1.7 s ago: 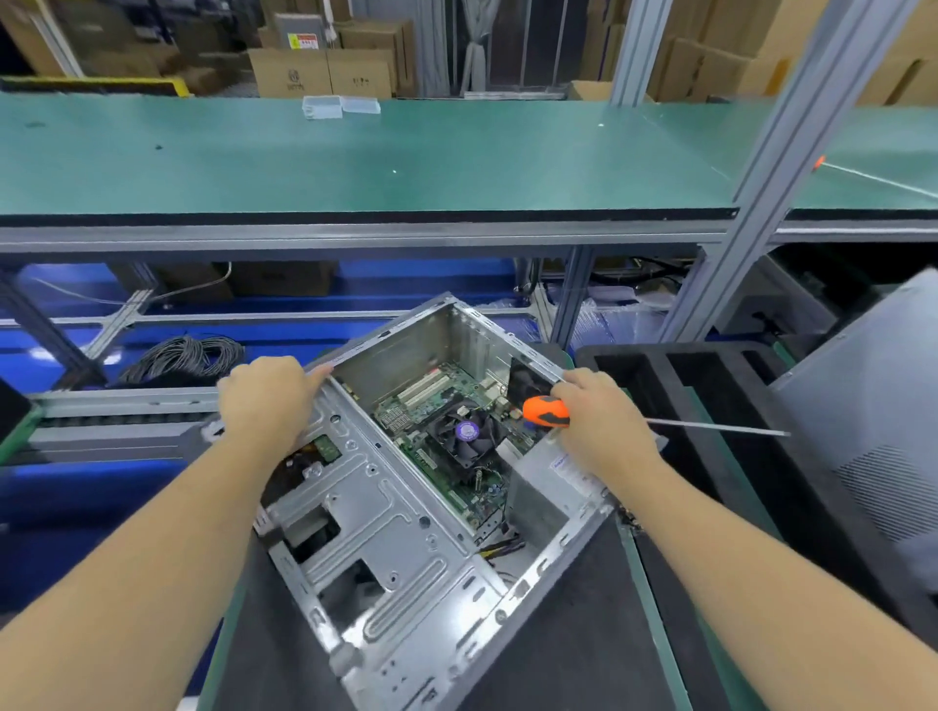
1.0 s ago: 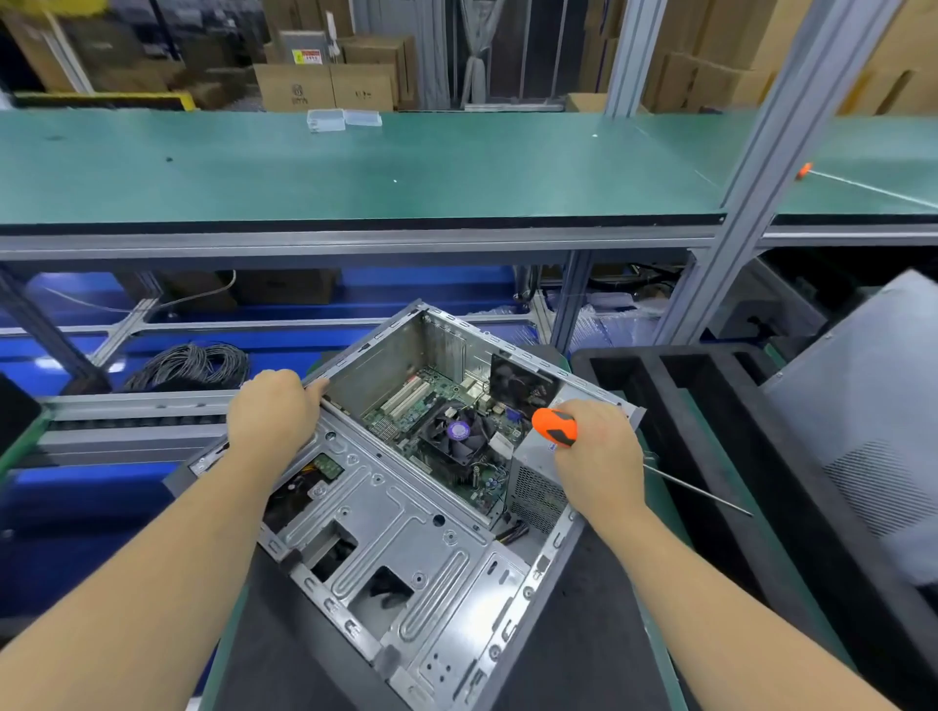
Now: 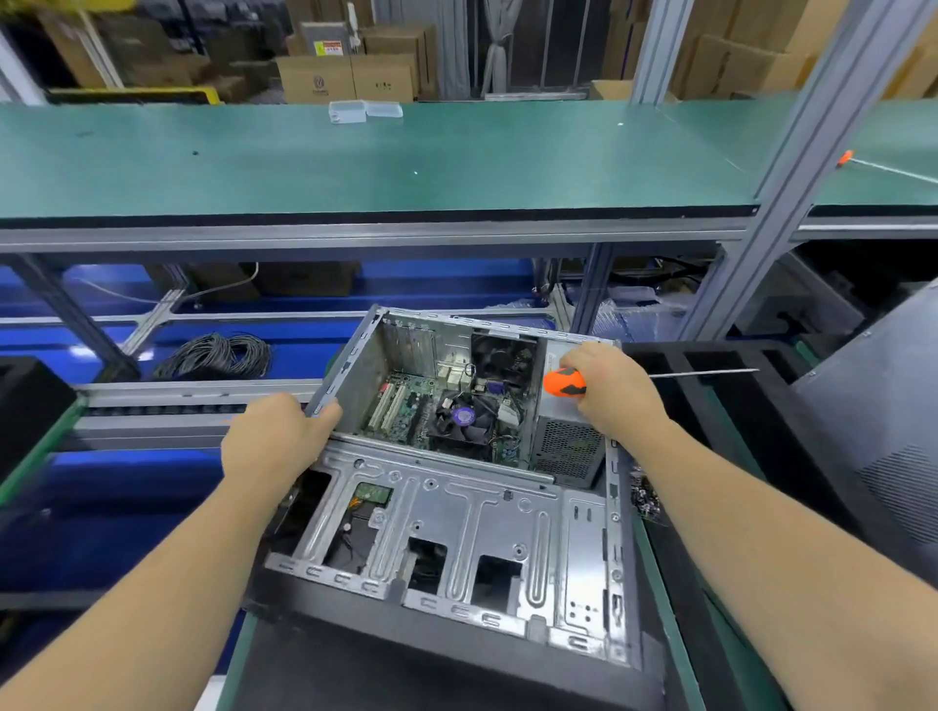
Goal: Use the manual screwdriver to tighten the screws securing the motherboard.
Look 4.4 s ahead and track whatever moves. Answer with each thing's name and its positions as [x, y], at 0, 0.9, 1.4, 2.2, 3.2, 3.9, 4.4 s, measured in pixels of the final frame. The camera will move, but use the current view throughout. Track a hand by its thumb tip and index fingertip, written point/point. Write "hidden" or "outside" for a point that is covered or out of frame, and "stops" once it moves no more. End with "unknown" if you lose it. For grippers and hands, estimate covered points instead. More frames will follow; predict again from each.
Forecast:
open metal computer case: [457, 481] [471, 482] [477, 528] [482, 542] stops
long orange-and-black screwdriver: [604, 380] [635, 401] [646, 439] [653, 290] [544, 264] [561, 293] [565, 294]
left hand: [327, 406]/[297, 441] [354, 393]/[326, 430] [326, 434]/[312, 472] [412, 414]/[403, 448] [498, 454]/[498, 451] [504, 467]/[494, 475] [505, 471]/[493, 477]
right hand: [588, 396]/[573, 390] [613, 401]/[603, 380] [622, 436]/[614, 422] [567, 278]/[596, 242] [527, 254]/[547, 184] [551, 278]/[572, 221] [554, 276]/[580, 223]

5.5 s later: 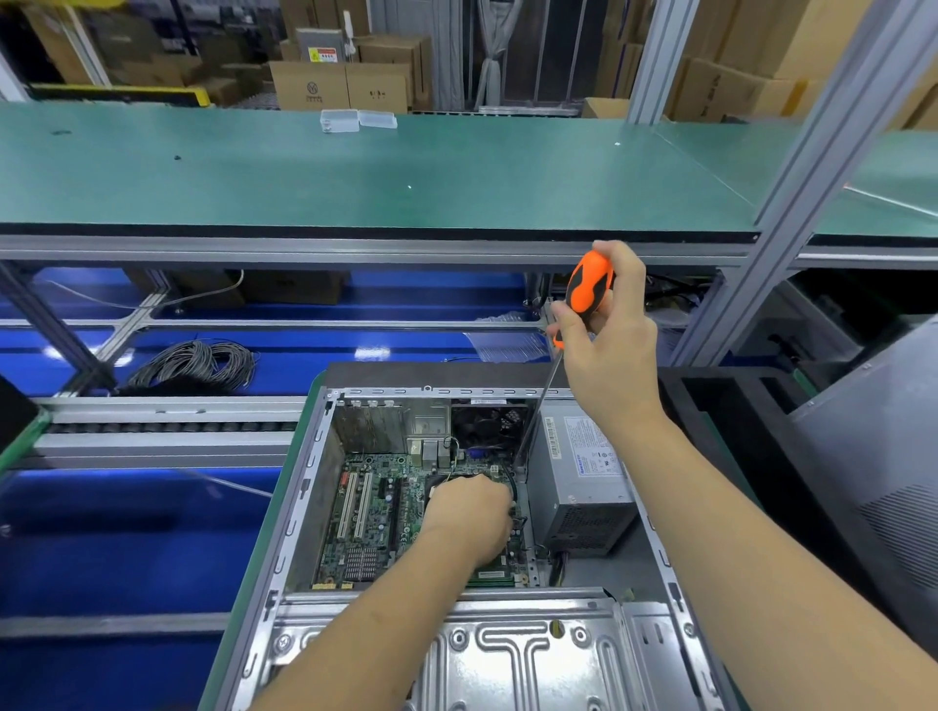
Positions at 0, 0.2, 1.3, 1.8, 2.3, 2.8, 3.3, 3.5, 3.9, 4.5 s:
long orange-and-black screwdriver: [567, 324] [569, 329] [510, 339] [548, 343] [533, 344] [553, 344] stops
left hand: [498, 507]/[487, 511] [497, 507]/[487, 513] [496, 501]/[510, 495] [462, 515]/[433, 559] [457, 511]/[430, 556] [456, 509]/[428, 553] [456, 511]/[429, 553] [456, 512]/[429, 554] [457, 510]/[428, 553] [459, 507]/[434, 544]
right hand: [562, 307]/[590, 249] [561, 312]/[592, 253] [478, 295]/[497, 293] [506, 292]/[563, 291] [498, 315]/[534, 287] [524, 308]/[573, 307] [529, 304]/[561, 308] [527, 303]/[580, 302] [541, 328]/[559, 304] [537, 300]/[549, 299]

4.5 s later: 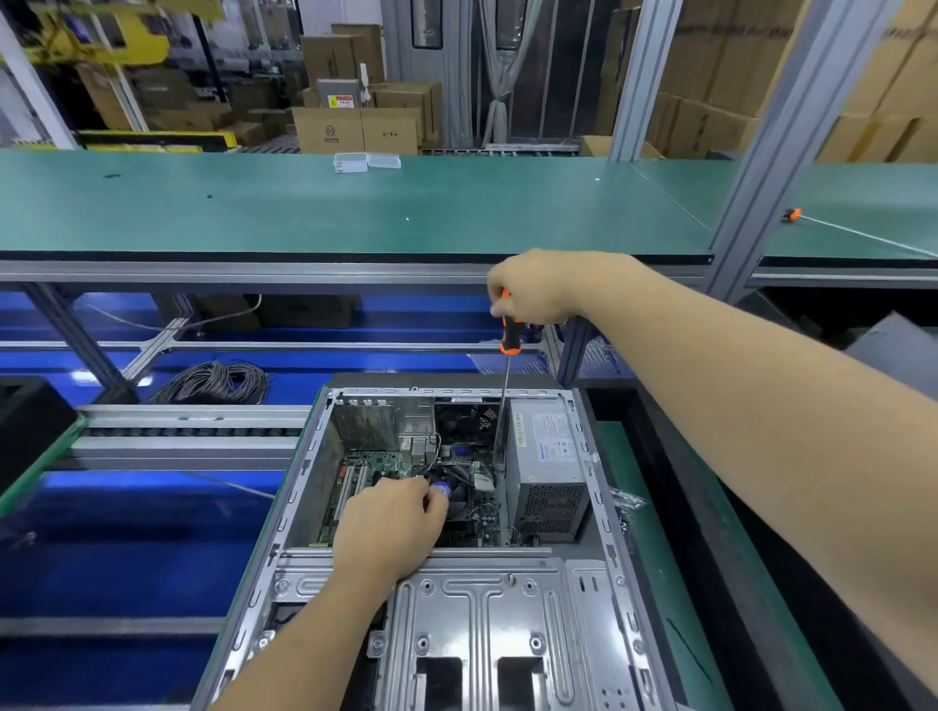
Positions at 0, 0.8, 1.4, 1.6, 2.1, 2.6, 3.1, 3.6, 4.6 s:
long orange-and-black screwdriver: [510, 342] [515, 335] [516, 325] [514, 325] [532, 229] [539, 207] [459, 301] [401, 344] [398, 341]
left hand: [435, 484]/[414, 516] [434, 485]/[410, 519] [482, 483]/[479, 491] [476, 515]/[467, 511] [442, 452]/[465, 475] [426, 450]/[443, 454] [327, 435]/[309, 472] [328, 438]/[314, 472] [325, 436]/[311, 463]
right hand: [496, 308]/[508, 308] [477, 304]/[517, 308] [502, 331]/[509, 251] [503, 327]/[511, 246] [514, 227]/[546, 111] [523, 194]/[564, 71] [448, 295]/[469, 224] [385, 350]/[390, 296] [388, 338]/[396, 283]

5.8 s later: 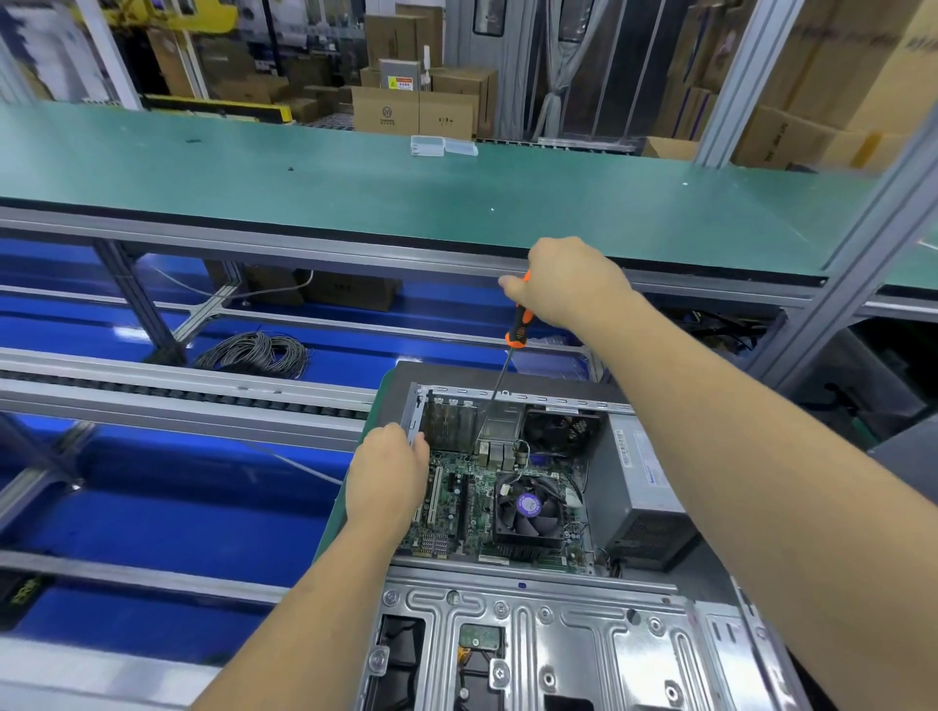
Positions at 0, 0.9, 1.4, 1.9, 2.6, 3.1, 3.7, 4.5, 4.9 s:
long orange-and-black screwdriver: [517, 334] [493, 342] [487, 343] [478, 338] [490, 339] stops
left hand: [412, 430]/[398, 458] [419, 413]/[404, 441] [421, 418]/[400, 435] [419, 416]/[402, 438] stops
right hand: [508, 275]/[547, 289] [472, 284]/[500, 302] [468, 292]/[494, 305] [458, 315]/[466, 295] [456, 303]/[501, 296] [458, 310]/[494, 293] [475, 309]/[498, 302] [471, 306]/[482, 297] [471, 321]/[479, 299]

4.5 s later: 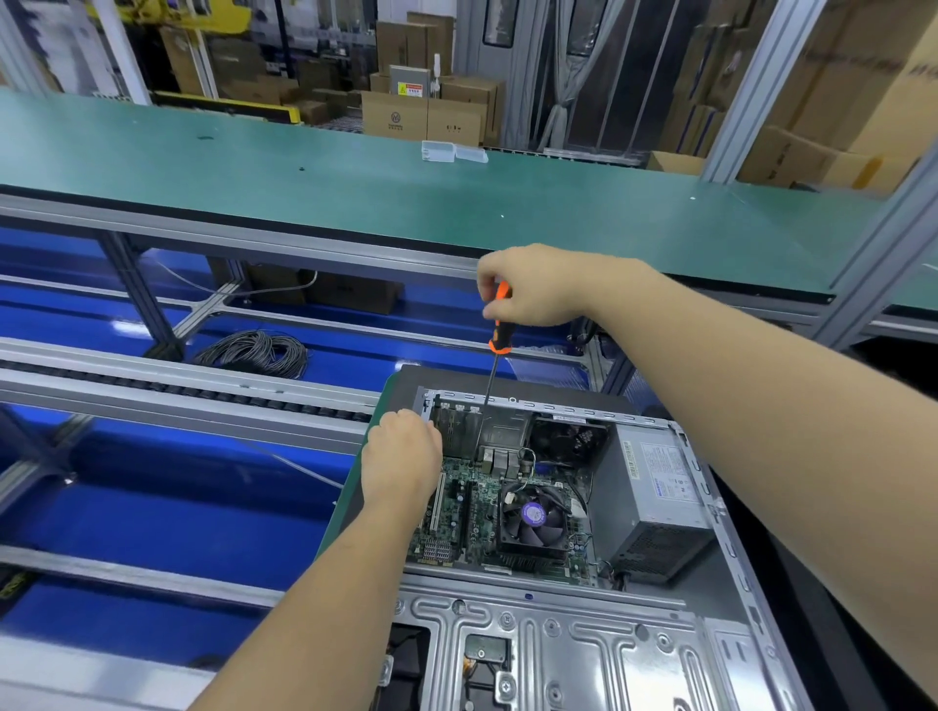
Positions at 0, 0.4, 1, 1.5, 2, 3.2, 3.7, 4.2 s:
long orange-and-black screwdriver: [501, 340] [503, 340] [499, 339] [500, 338] [489, 325] [545, 256] [487, 332] [492, 333]
left hand: [425, 417]/[410, 441] [424, 413]/[411, 443] [479, 468]/[492, 455] [438, 492]/[466, 486] [434, 489]/[465, 487] [454, 498]/[463, 494] [457, 485]/[463, 483] [458, 485]/[465, 482]
right hand: [484, 311]/[496, 302] [484, 325]/[493, 304] [494, 327]/[493, 304] [484, 327]/[483, 301] [482, 295]/[482, 261] [538, 230]/[571, 154] [479, 322]/[500, 268] [484, 323]/[506, 271]

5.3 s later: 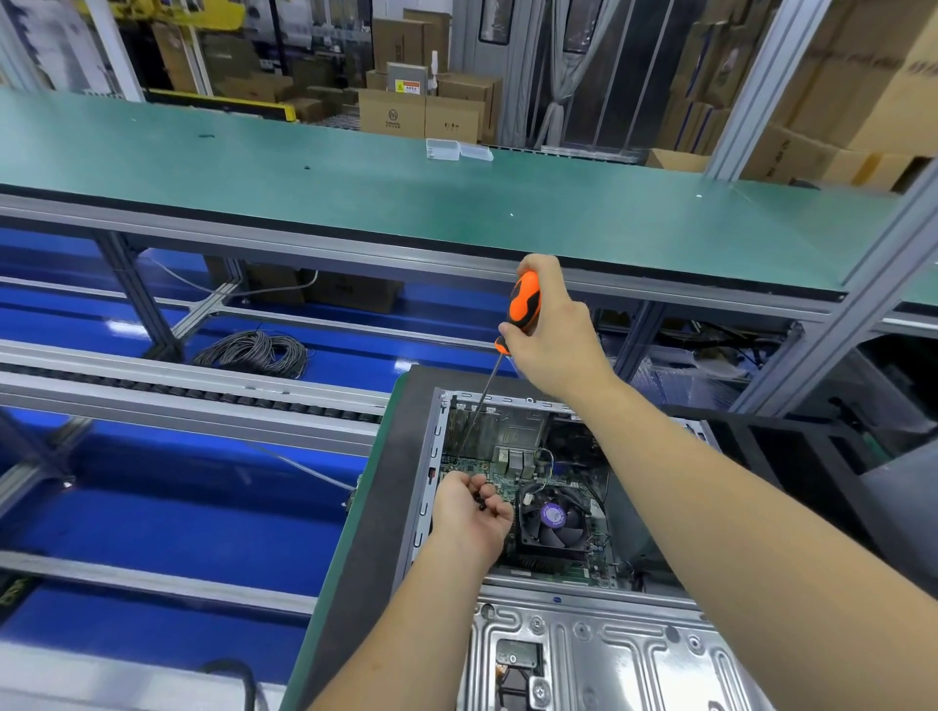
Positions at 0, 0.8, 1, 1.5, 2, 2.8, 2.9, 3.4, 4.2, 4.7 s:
long orange-and-black screwdriver: [510, 336] [503, 340] [471, 341] [488, 335] [496, 342] [488, 338] [503, 341] [489, 336] stops
left hand: [477, 486]/[485, 484] [480, 484]/[487, 483] [475, 484]/[484, 483] [474, 485]/[483, 482] [473, 486]/[483, 483] [455, 501]/[476, 495] [454, 501]/[475, 495] [456, 504]/[476, 494] [458, 498]/[479, 493] [461, 498]/[480, 492]
right hand: [505, 327]/[517, 282] [487, 310]/[510, 304] [474, 323]/[457, 313] [468, 304]/[498, 297] [471, 299]/[516, 307] [481, 316]/[481, 301] [477, 309]/[522, 306] [476, 295]/[491, 280] [463, 299]/[503, 302] [456, 302]/[478, 284]

